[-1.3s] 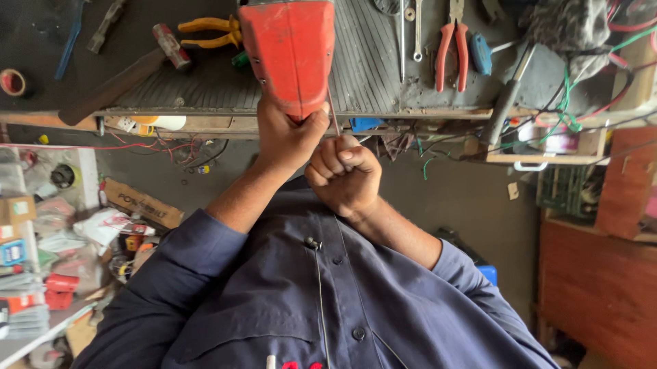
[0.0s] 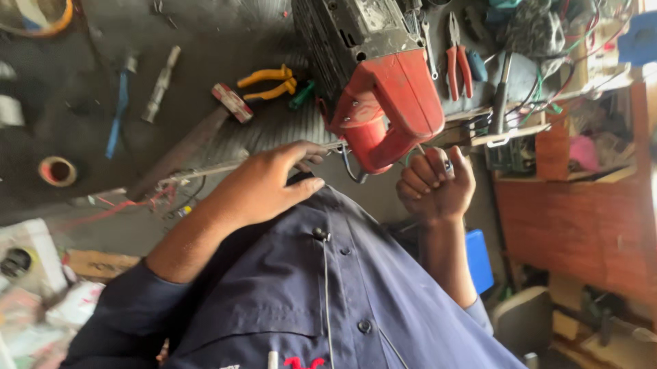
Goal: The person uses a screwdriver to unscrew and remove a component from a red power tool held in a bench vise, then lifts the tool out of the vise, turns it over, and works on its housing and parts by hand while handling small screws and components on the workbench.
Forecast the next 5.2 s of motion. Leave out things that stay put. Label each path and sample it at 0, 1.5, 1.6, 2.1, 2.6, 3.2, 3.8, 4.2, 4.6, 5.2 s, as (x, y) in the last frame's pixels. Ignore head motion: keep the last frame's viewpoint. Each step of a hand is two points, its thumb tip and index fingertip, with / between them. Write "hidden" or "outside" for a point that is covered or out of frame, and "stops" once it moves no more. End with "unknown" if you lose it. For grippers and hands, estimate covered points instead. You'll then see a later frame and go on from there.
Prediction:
red and grey power tool: (372, 67) (372, 67) (372, 67) (390, 42) (377, 51) (326, 69) (341, 75) (341, 78) (340, 78) (338, 62)
blue T-handle hex key: (436, 164) (490, 176) (451, 181) hidden hidden (232, 55) (224, 61) (226, 66) (228, 71) (225, 82)
yellow-handled pliers: (273, 83) (273, 83) (273, 83) (273, 83) (292, 72) (235, 24) (253, 86) stops
hammer with reddish head: (195, 138) (195, 138) (195, 138) (195, 138) (205, 137) (156, 128) (151, 128) (166, 124) stops
steel chisel bit: (161, 84) (161, 84) (161, 84) (161, 84) (161, 84) (146, 72) (146, 82) stops
left hand: (321, 185)/(325, 151) (453, 179)/(460, 138) (456, 180)/(456, 134) (330, 82)/(325, 80) (289, 97)/(300, 84) (219, 76)/(220, 44) (221, 65)/(225, 43) (238, 58)/(234, 59) (233, 70)/(217, 73) (177, 31)/(175, 34)
right hand: (456, 149)/(445, 179) (527, 181)/(486, 183) (453, 206)/(456, 163) (412, 137)/(451, 102) (384, 139)/(387, 130) (355, 165)/(346, 144) (322, 168)/(322, 154) (322, 171)/(324, 158) (321, 165)/(326, 154) (325, 158)/(325, 137)

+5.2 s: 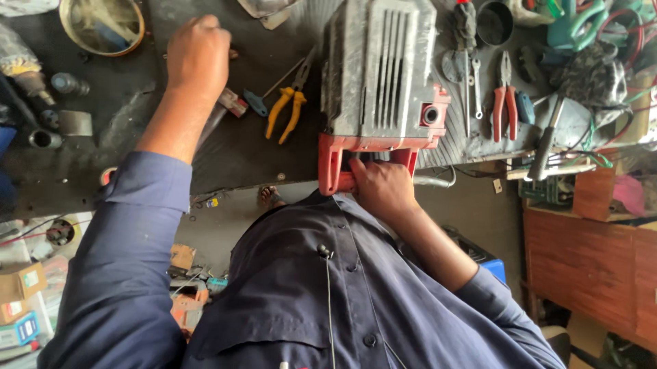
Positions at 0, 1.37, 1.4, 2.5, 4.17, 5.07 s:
red and grey power tool: (380, 87) (376, 123) stops
small dark screw: hidden (413, 204) (415, 203) (444, 184) hidden hidden
left hand: (224, 48)/(222, 51) (409, 203)/(408, 202) (412, 203)/(411, 201) (377, 183)/(376, 174) (198, 51)/(192, 49) (379, 239)/(375, 235)
right hand: (354, 188)/(357, 167) (416, 210)/(422, 200) (419, 209)/(425, 200) (456, 183)/(453, 177) (386, 238)/(395, 235) (397, 247)/(404, 241)

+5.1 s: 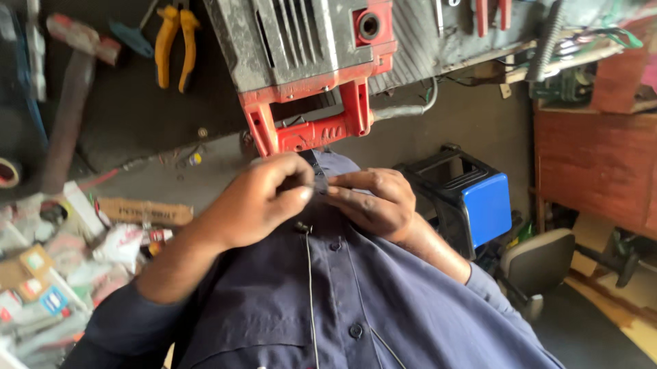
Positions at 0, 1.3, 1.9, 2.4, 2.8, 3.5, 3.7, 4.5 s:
small dark screw: (319, 187) (299, 167) (296, 158) (295, 159) hidden hidden hidden hidden
left hand: (304, 190)/(302, 184) (300, 174)/(296, 164) (294, 160)/(289, 162) (290, 163)/(287, 163) (293, 162)/(288, 163) (291, 151)/(285, 162) (282, 151)/(277, 158) (244, 177)/(236, 176)
right hand: (335, 195)/(337, 188) (387, 138)/(382, 137) (414, 123)/(414, 120) (418, 127)/(418, 124) (417, 130)/(419, 125) (379, 131)/(378, 127) (377, 117)/(376, 113) (366, 130)/(365, 130)

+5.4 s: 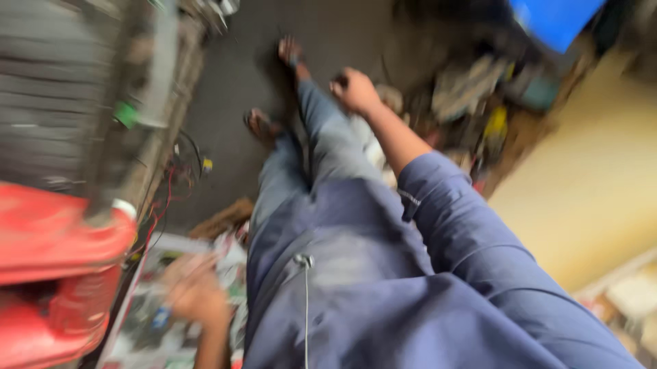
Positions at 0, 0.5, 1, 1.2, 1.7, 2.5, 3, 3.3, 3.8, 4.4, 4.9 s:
small dark screw: hidden hidden (304, 17) (301, 19) (309, 51) (336, 173) (231, 278) (166, 343) hidden hidden hidden
left hand: (196, 259)/(202, 256) (295, 107)/(288, 107) (320, 6)/outside (315, 8)/outside (322, 66)/(323, 66) (324, 172)/(322, 156) (229, 304)/(218, 284) (163, 351)/(163, 337) outside outside (48, 321)/outside
right hand: (328, 85)/(333, 82) (309, 123)/(307, 122) (327, 130)/(330, 122) (318, 148)/(321, 143) (326, 116)/(326, 116) (364, 199)/(347, 201) (235, 292)/(216, 298) (200, 297)/(183, 297) (184, 260)/(168, 261) (210, 258)/(187, 258) outside

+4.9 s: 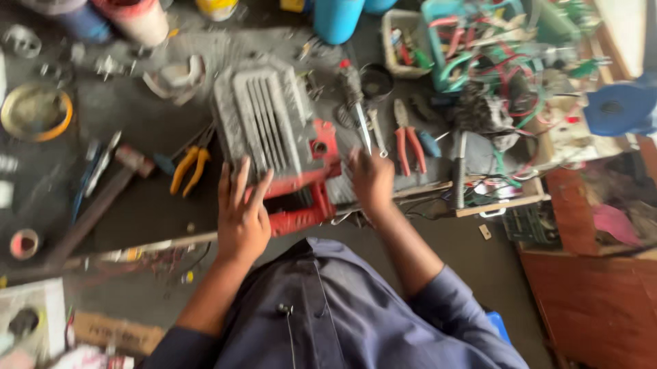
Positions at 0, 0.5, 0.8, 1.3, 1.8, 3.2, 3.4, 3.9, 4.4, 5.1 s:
long screwdriver with red-capped handle: (352, 87) (354, 86) (358, 73) (356, 169) (365, 166) (355, 236) (348, 236) (326, 236) hidden hidden
left hand: (255, 201)/(269, 173) (248, 239)/(247, 225) (254, 238)/(254, 229) (361, 203)/(343, 158) (361, 198)/(356, 163) (378, 234)/(375, 221) (382, 238)/(392, 220) (341, 246)/(347, 229) (347, 233)/(365, 229) (358, 253)/(371, 227)
right hand: (348, 155)/(354, 159) (368, 141)/(376, 134) (373, 148)/(367, 145) (344, 209)/(338, 197) (345, 207)/(339, 197) (337, 234)/(332, 217) (329, 223)/(328, 209) (325, 240)/(329, 216) (307, 251)/(345, 215) (314, 227)/(328, 215)

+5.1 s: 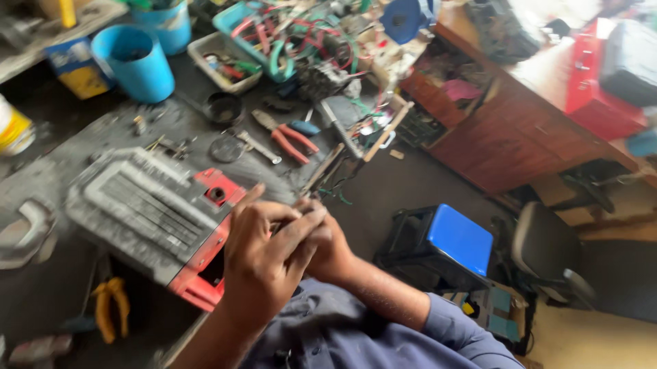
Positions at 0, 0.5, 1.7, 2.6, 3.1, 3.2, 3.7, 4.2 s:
long screwdriver with red-capped handle: hidden (313, 236) hidden hidden hidden hidden hidden (311, 251)
left hand: (322, 234)/(316, 208) (309, 229)/(321, 225) (318, 239)/(325, 230) (315, 240)/(313, 225) (323, 268)/(333, 264) (316, 243)/(320, 233) (319, 242)/(325, 234) (314, 250)/(292, 208)
right hand: (276, 245)/(279, 228) (290, 256)/(287, 240) (309, 245)/(294, 238) (301, 258)/(299, 256) (321, 284)/(326, 288) (325, 261)/(333, 259) (335, 210)/(343, 219) (262, 265)/(259, 262)

